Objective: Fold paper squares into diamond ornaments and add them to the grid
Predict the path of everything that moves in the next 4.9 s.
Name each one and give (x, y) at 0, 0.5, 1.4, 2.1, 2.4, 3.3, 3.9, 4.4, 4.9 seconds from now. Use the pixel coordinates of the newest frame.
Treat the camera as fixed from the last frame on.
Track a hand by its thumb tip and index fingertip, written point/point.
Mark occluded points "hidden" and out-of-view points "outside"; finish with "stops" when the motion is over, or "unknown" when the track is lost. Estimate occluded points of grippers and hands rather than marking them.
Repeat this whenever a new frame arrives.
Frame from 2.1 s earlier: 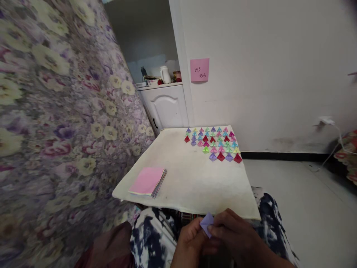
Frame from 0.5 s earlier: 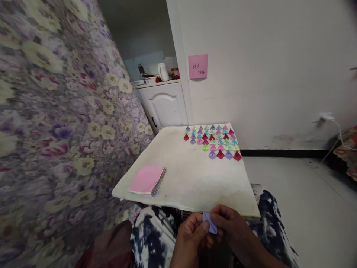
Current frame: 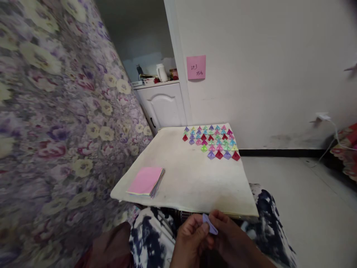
purple folded paper diamond: (210, 224) (210, 224) (210, 221) (217, 221) (218, 223) (219, 226) (220, 226) (216, 221) (215, 219)
left hand: (210, 223)/(209, 227) (210, 224)/(207, 220) (211, 227)/(211, 214) (210, 225)/(216, 231) (212, 228)/(218, 236) (209, 236)/(218, 232) (207, 233)/(216, 233) (209, 226)/(219, 225) (209, 224)/(219, 226)

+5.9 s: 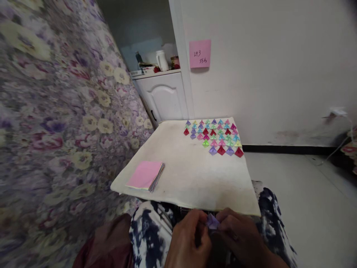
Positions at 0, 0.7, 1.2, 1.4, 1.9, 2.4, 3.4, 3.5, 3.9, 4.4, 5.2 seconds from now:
left hand: (203, 227)/(210, 227) (199, 231)/(207, 227) (202, 228)/(207, 229) (200, 226)/(206, 227) (206, 221)/(206, 221) (204, 230)/(208, 220) (203, 231)/(214, 227) (203, 231)/(215, 228) (202, 232)/(215, 231) (204, 238)/(217, 239) (207, 234)/(215, 235)
right hand: (219, 230)/(222, 237) (216, 235)/(219, 236) (216, 231)/(215, 233) (216, 229)/(216, 233) (216, 227)/(217, 232) (214, 229)/(216, 233) (213, 226)/(213, 229) (213, 226)/(212, 228) (213, 229)/(217, 228) (212, 228)/(215, 228) (213, 228)/(213, 229)

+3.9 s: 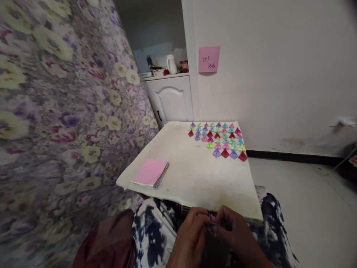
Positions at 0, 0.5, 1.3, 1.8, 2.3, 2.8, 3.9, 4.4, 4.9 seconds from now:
left hand: (205, 228)/(217, 228) (206, 234)/(218, 237) (209, 230)/(217, 232) (208, 228)/(213, 232) (205, 238)/(212, 237) (215, 241)/(213, 244) (201, 231)/(204, 232) (199, 230)/(208, 229) (198, 232)/(208, 233)
right hand: (215, 227)/(219, 227) (214, 226)/(217, 227) (214, 226)/(215, 228) (213, 226)/(215, 230) (215, 226)/(216, 230) (213, 225)/(215, 231) (215, 228)/(212, 226) (215, 230)/(208, 227) (215, 230)/(212, 234)

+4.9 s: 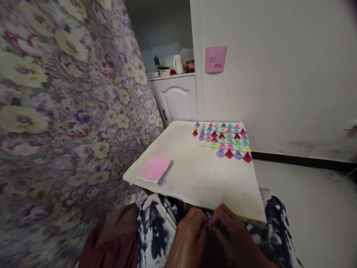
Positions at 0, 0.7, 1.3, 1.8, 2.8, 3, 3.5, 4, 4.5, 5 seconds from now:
purple folded paper diamond: (209, 220) (208, 221) (210, 220) (210, 219) (211, 192) stops
left hand: (201, 227)/(211, 229) (198, 227)/(206, 227) (200, 230)/(211, 226) (202, 227)/(211, 225) (206, 193)/(212, 192) (205, 191)/(211, 190) (202, 193)/(208, 189) (204, 195)/(209, 190) stops
right hand: (218, 227)/(214, 230) (216, 229)/(211, 226) (217, 226)/(212, 222) (216, 220)/(212, 222) (217, 192)/(214, 194) (216, 191)/(214, 194) (212, 191)/(213, 194) stops

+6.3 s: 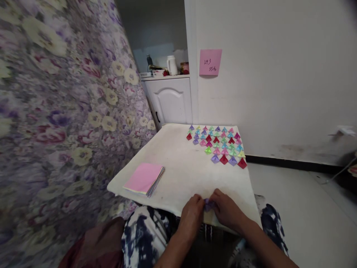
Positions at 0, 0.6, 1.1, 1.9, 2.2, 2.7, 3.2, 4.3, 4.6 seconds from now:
left hand: (202, 207)/(207, 210) (202, 207)/(205, 210) (202, 205)/(204, 209) (201, 204)/(203, 207) (201, 205)/(204, 207) (198, 202)/(202, 197) (201, 202)/(203, 202) stops
right hand: (216, 205)/(210, 206) (213, 205)/(213, 207) (213, 205)/(215, 208) (209, 201)/(208, 203) (207, 198)/(208, 200) (206, 199)/(208, 200) (208, 201)/(207, 200) (211, 202)/(208, 201) (210, 207)/(206, 202)

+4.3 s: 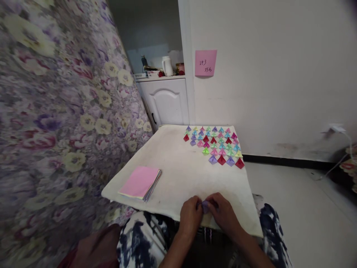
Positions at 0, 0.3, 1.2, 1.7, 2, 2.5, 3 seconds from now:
left hand: (199, 206)/(202, 207) (198, 205)/(202, 206) (198, 207)/(202, 206) (198, 206)/(200, 203) (193, 208)/(196, 208) stops
right hand: (210, 205)/(207, 203) (209, 210)/(205, 205) (211, 211)/(204, 204) (212, 210)/(205, 200) (217, 206)/(212, 201) stops

